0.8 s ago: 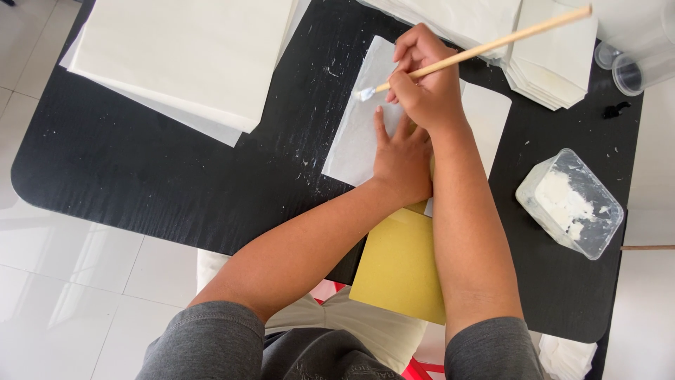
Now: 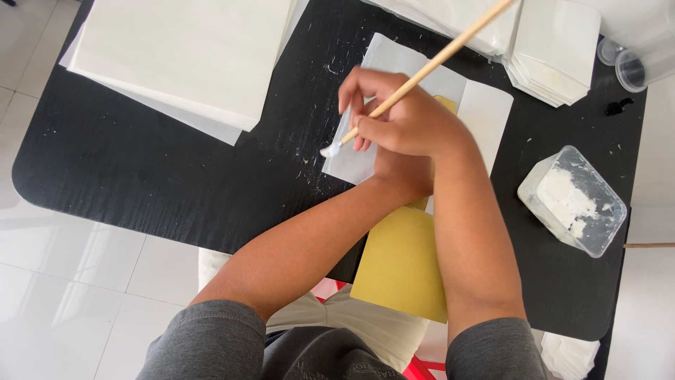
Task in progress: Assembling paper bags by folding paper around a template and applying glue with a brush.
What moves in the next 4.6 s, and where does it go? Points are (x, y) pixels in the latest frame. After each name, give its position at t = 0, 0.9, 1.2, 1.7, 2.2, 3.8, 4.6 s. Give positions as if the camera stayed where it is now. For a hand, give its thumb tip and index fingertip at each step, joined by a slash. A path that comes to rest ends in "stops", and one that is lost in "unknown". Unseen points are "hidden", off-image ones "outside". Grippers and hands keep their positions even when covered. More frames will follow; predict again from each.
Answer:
wooden glue brush: (419, 76) (630, 221) (590, 205) (599, 214) stops
creased white paper sheet: (417, 114) (417, 114) (417, 114) (417, 114) (417, 114) (396, 117) (411, 133)
left hand: (440, 167)/(422, 138) (461, 180)/(452, 118) (460, 180)/(453, 118) (460, 180)/(452, 117) (457, 175)/(451, 117) (396, 60)/(370, 46) (402, 95)/(370, 69)
right hand: (359, 118)/(348, 110) (649, 199)/(634, 191) (612, 203)/(602, 189) (612, 191)/(606, 165) (483, 134)/(494, 109) (468, 134)/(484, 107) (470, 136)/(486, 109)

